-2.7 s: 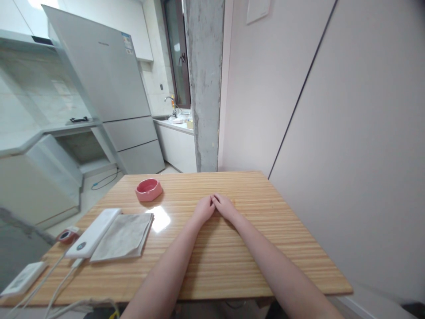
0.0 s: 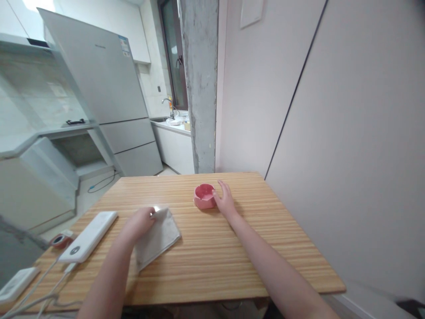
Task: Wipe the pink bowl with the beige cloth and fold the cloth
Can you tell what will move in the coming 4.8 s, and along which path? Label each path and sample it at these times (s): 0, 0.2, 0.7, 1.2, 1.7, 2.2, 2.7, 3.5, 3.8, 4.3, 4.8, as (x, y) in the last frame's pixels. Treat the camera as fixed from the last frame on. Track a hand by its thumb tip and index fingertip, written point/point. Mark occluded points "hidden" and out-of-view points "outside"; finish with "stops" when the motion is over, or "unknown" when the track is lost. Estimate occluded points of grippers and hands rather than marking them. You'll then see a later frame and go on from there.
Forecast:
beige cloth: (158, 237) (187, 223) (204, 188) (209, 197) (207, 201) (202, 202) (202, 199) (203, 202) (207, 203) (198, 206) (200, 200)
left hand: (155, 218)/(158, 214) (185, 204)/(188, 204) (201, 195)/(199, 195) (202, 192)/(200, 184) (200, 189)/(197, 190) (196, 188)/(193, 184) (197, 189)/(192, 184) (199, 190)/(196, 186) (203, 191)/(194, 185) (196, 188)/(195, 185) (194, 186)/(195, 187)
right hand: (212, 191)/(215, 181) (197, 209)/(198, 191) (211, 199)/(206, 190) (205, 204)/(203, 200) (201, 204)/(199, 199) (200, 208)/(199, 204) (203, 206)/(199, 200) (201, 208)/(197, 203) (202, 209)/(199, 202) (201, 209)/(198, 209) (202, 206)/(197, 204)

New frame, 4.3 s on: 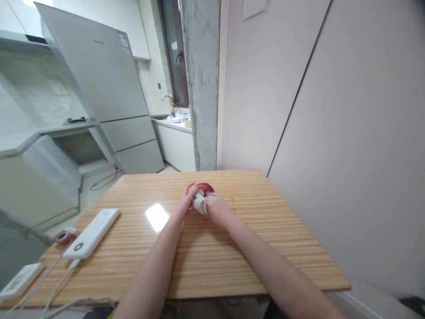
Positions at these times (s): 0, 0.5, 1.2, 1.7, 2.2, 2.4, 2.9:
left hand: (198, 185)/(197, 183) (196, 183)/(197, 184) (201, 186)/(194, 183) (203, 187)/(196, 182) (201, 187)/(192, 183) (206, 190)/(196, 180) (202, 187)/(196, 182)
right hand: (203, 206)/(200, 206) (204, 203)/(199, 201) (208, 202)/(203, 202) (204, 205)/(198, 198) stops

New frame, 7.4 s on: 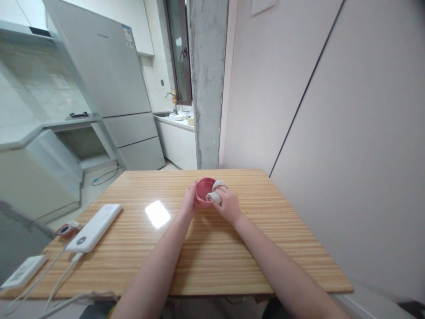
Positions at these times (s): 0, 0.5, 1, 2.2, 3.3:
pink bowl: hidden (209, 193) (203, 187) (206, 192) (208, 191)
beige cloth: (216, 192) (220, 190) (209, 195) (219, 185) (222, 184)
right hand: (207, 198)/(209, 197) (210, 196)/(213, 196) (202, 204)/(199, 197) (220, 187)/(219, 177) (224, 184)/(218, 181)

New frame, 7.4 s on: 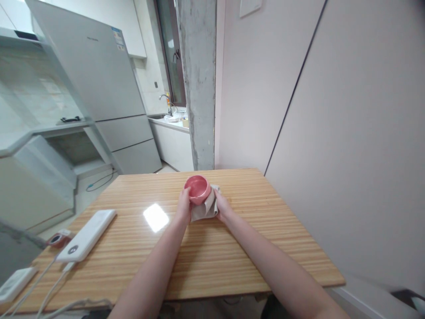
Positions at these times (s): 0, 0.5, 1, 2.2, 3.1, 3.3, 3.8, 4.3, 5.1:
pink bowl: (198, 190) (198, 191) (185, 185) (250, 178) stops
beige cloth: hidden (206, 205) (201, 209) (206, 206) (199, 195) (201, 195) (202, 195) (202, 195) (197, 197)
left hand: (192, 187)/(193, 185) (190, 185)/(191, 184) (176, 185)/(178, 182) (203, 207)/(208, 207) (171, 190)/(169, 186) (175, 197)/(173, 194) (176, 197)/(176, 198) (176, 200)/(175, 204) (193, 191)/(195, 183)

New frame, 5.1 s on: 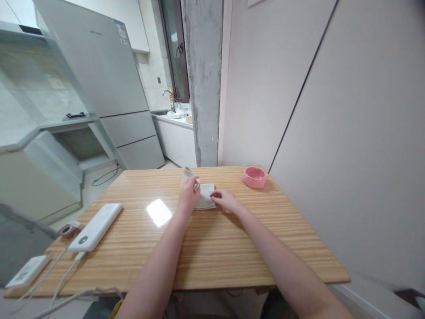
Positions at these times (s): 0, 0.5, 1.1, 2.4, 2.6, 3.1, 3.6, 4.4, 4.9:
pink bowl: (254, 177) (254, 177) (254, 177) (254, 177) (254, 175) (216, 183) (172, 173) (151, 186) (151, 186)
beige cloth: (201, 192) (206, 195) (260, 210) (270, 210) (270, 210) (270, 210) (270, 210) (228, 214) (160, 216)
left hand: (197, 187)/(199, 179) (212, 192)/(213, 190) (209, 193)/(209, 198) (210, 195)/(208, 201) (210, 195)/(207, 201) (211, 196)/(208, 179) (179, 182)/(177, 180) (183, 183)/(176, 174) (147, 209)/(147, 195)
right hand: (212, 198)/(210, 198) (219, 197)/(218, 199) (247, 191)/(247, 185) (226, 180)/(226, 175) (247, 179)/(252, 176) (217, 191)/(217, 189) (225, 186)/(225, 177) (217, 187)/(221, 190) (223, 186)/(222, 185)

